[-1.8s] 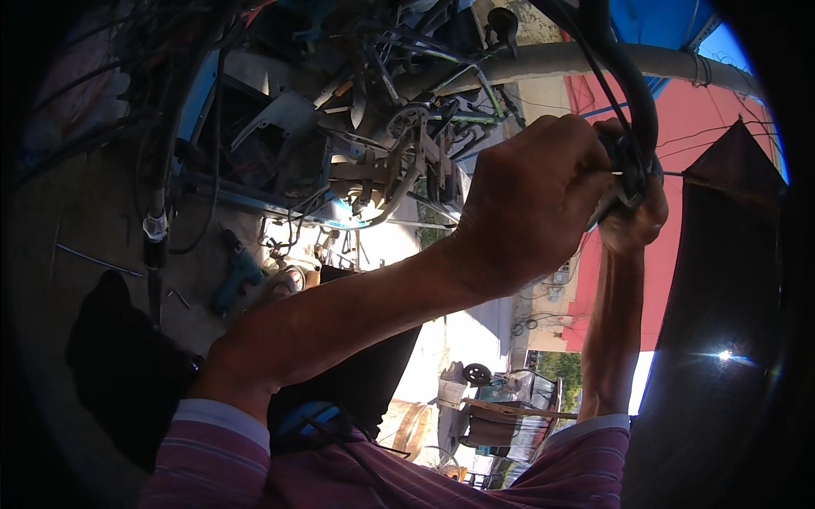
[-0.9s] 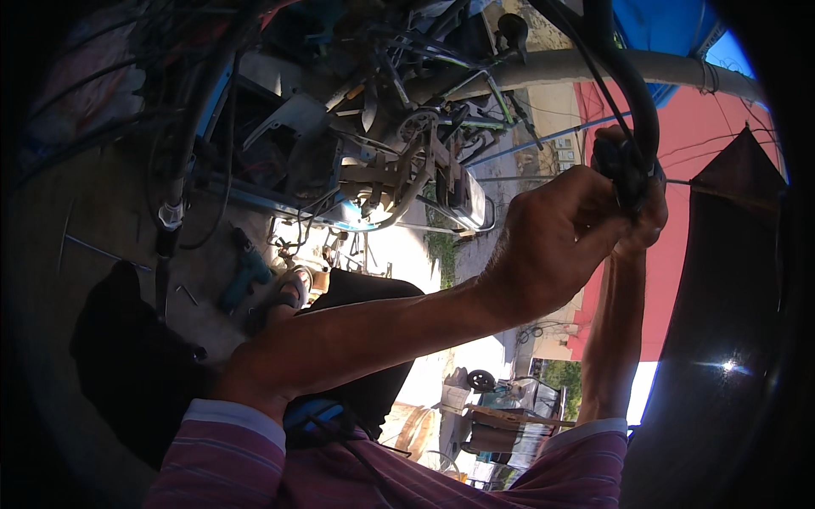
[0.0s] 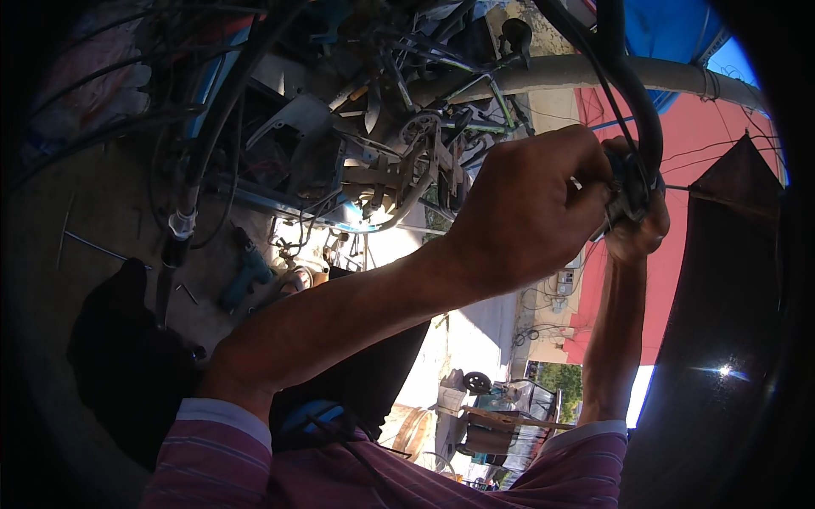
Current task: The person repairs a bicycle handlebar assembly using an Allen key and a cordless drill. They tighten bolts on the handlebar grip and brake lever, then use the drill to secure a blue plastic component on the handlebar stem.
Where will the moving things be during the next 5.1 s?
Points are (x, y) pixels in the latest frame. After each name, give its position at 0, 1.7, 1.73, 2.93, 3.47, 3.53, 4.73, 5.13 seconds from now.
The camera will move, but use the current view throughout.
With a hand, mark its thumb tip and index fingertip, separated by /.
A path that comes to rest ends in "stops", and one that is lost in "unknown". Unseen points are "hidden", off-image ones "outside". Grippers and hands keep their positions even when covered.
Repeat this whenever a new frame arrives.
small metal Allen key: (601, 232) hidden hidden (605, 237) (636, 200) hidden hidden hidden
black handlebar grip: (633, 191) (638, 199) (638, 200) (623, 176) (622, 153) (625, 151) (608, 131) (606, 119)
left hand: (594, 191)/(592, 181) (607, 188)/(606, 186) (608, 189)/(608, 187) (603, 171)/(609, 219) (632, 205)/(626, 176) (629, 170)/(618, 146) (584, 64)/(579, 40) (557, 64)/(546, 38)
right hand: (662, 185)/(609, 137) (660, 190)/(613, 140) (661, 192)/(613, 142) (638, 169)/(605, 133) (627, 153)/(600, 124) (631, 155)/(602, 124) (619, 160)/(578, 113) (616, 149)/(577, 105)

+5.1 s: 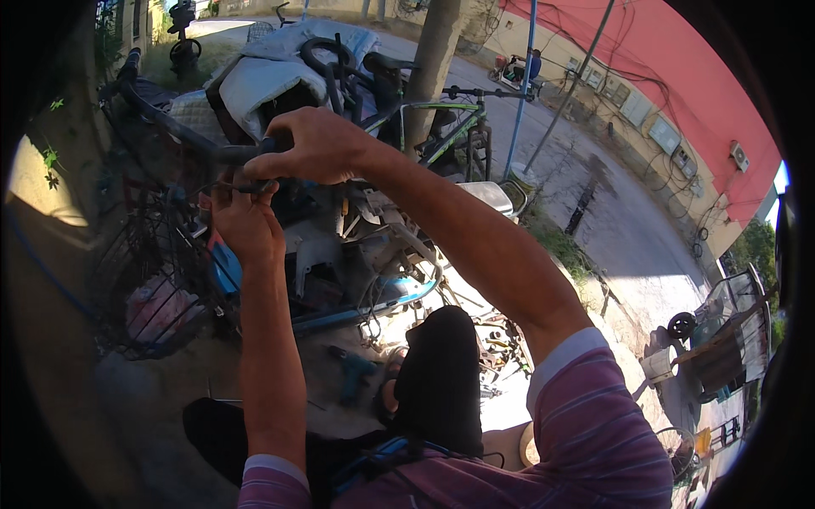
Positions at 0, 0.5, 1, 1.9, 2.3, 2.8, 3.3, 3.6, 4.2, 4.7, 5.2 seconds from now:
small metal Allen key: hidden hidden hidden hidden hidden (298, 195) (296, 210) (280, 185) (197, 143) (244, 98) (251, 99)
left hand: (238, 174)/(234, 165) (279, 183)/(288, 167) (247, 214)/(265, 208) (270, 171)/(282, 174) (274, 172)/(286, 163) (280, 190)/(293, 193) (270, 191)/(287, 198) (274, 190)/(288, 197) (208, 158)/(224, 157) (249, 108)/(251, 119) (250, 106)/(252, 117)
right hand: (252, 177)/(282, 150) (256, 177)/(283, 145) (261, 171)/(284, 152) (264, 164)/(281, 157) (263, 164)/(279, 157) (264, 162)/(281, 153) (263, 163)/(282, 157) (262, 162)/(283, 158) (253, 165)/(275, 164) (251, 170)/(264, 152) (254, 170)/(271, 158)

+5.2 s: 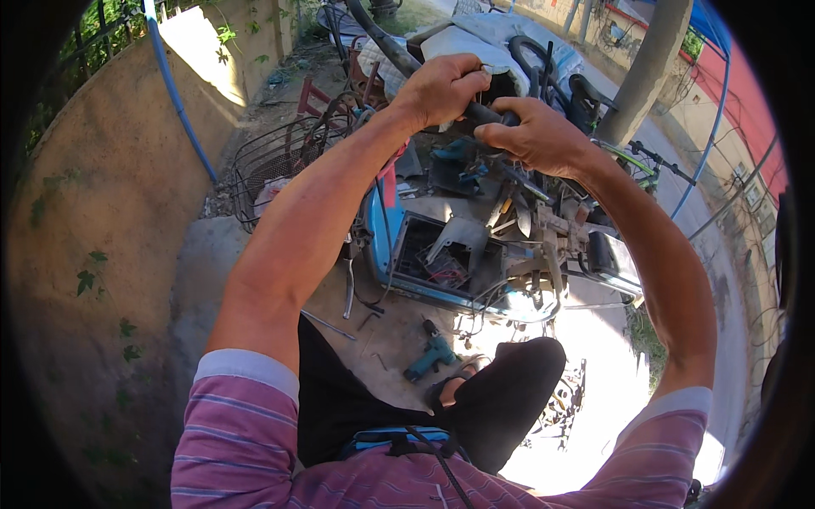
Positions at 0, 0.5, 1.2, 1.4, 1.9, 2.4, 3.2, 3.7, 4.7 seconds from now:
small metal Allen key: (486, 69) (483, 67) (483, 65) hidden hidden hidden hidden (477, 63) (379, 95)
black handlebar grip: (506, 122) (506, 121) (516, 130) (552, 162) (533, 138) (565, 165) (570, 180) (572, 182) (352, 296)
left hand: (486, 75)/(481, 85) (484, 77)/(482, 86) (477, 98)/(468, 110) (479, 98)/(468, 109) (473, 95)/(465, 106) (470, 89)/(465, 98) (470, 93)/(462, 103) (469, 95)/(457, 105) (386, 110)/(398, 117)
right hand: (477, 133)/(489, 130) (479, 134)/(486, 133) (491, 140)/(495, 139) (508, 139)/(500, 154) (497, 174)/(507, 167) (530, 198)/(540, 187) (553, 188)/(568, 171) (558, 194)/(570, 178) (345, 307)/(345, 288)

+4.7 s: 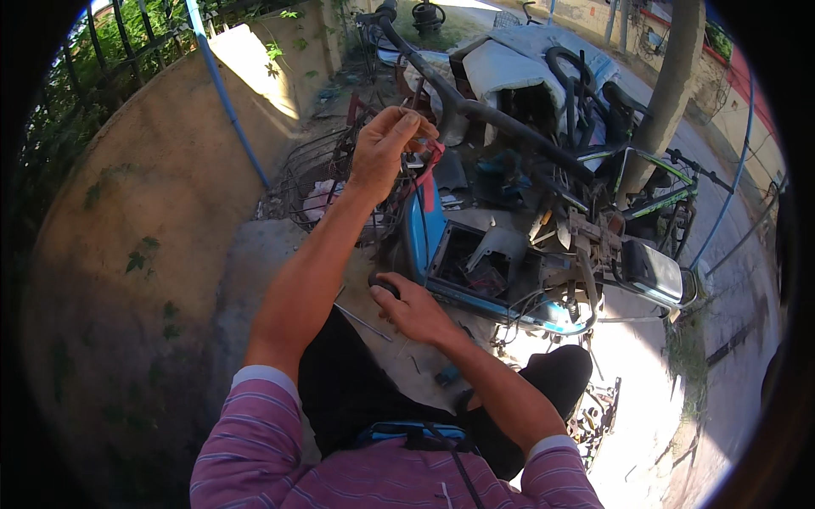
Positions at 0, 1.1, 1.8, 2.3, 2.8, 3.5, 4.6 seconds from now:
small metal Allen key: (406, 106) (431, 322) hidden hidden (410, 340) hidden hidden
black handlebar grip: (383, 285) (448, 348) (440, 349) (429, 344) (424, 355) hidden hidden
left hand: (412, 118)/(424, 125) (431, 320)/(431, 322) (444, 342)/(440, 344) (434, 339)/(428, 339) (424, 309)/(425, 306) (413, 128)/(395, 116) (373, 122)/(391, 123)
right hand: (375, 292)/(379, 279) (450, 345)/(443, 341) (435, 354)/(433, 357) (422, 353)/(422, 354) (420, 358)/(418, 362) (419, 356)/(416, 367) (424, 241)/(419, 252)

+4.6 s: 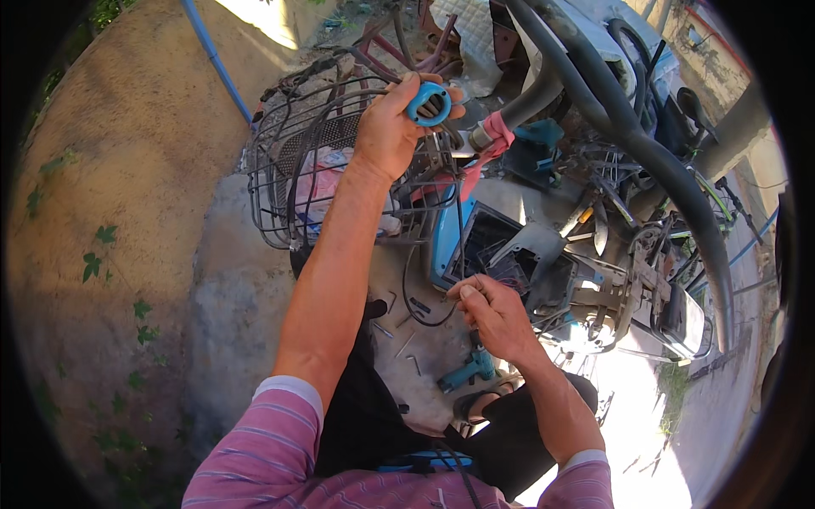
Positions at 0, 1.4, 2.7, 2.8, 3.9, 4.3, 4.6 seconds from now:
teal cordless drill: (475, 365) (475, 365) (496, 347) (520, 340) (520, 263) (524, 268) (536, 254)
left hand: (405, 76)/(435, 82) (433, 105)/(455, 114) (422, 83)/(450, 81) (427, 82)/(456, 81) (409, 77)/(444, 80) stops
right hand: (466, 288)/(454, 295) (444, 383)/(441, 382) (482, 362)/(488, 356) (497, 364)/(505, 343) (510, 274)/(492, 248) (503, 284)/(493, 255) (517, 266)/(510, 244)

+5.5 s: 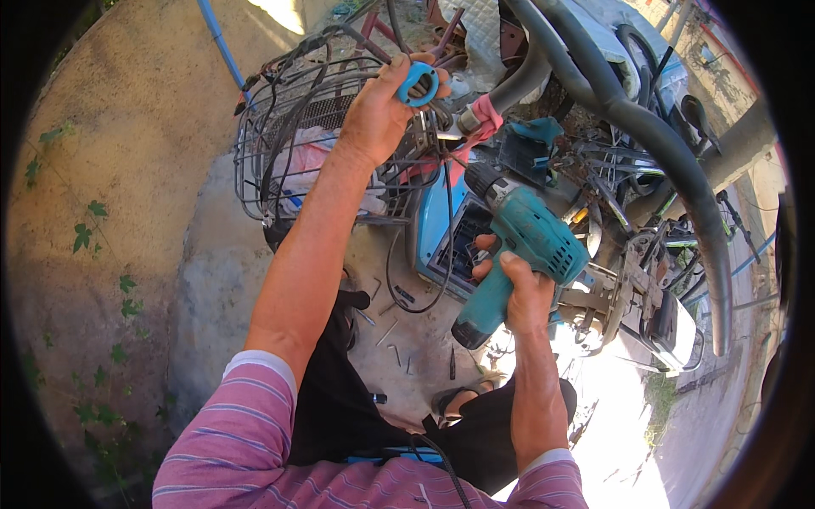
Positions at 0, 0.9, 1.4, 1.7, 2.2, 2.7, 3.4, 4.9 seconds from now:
teal cordless drill: (523, 246) (525, 249) (519, 230) (518, 228) (517, 229) (525, 228) (542, 233) (512, 227)
right hand: (507, 253)/(502, 227) (493, 265)/(510, 217) (484, 239)/(487, 214) (484, 240)/(486, 214) (484, 243)/(487, 213) (495, 238)/(495, 207) (570, 233)/(518, 211) (524, 242)/(487, 236)

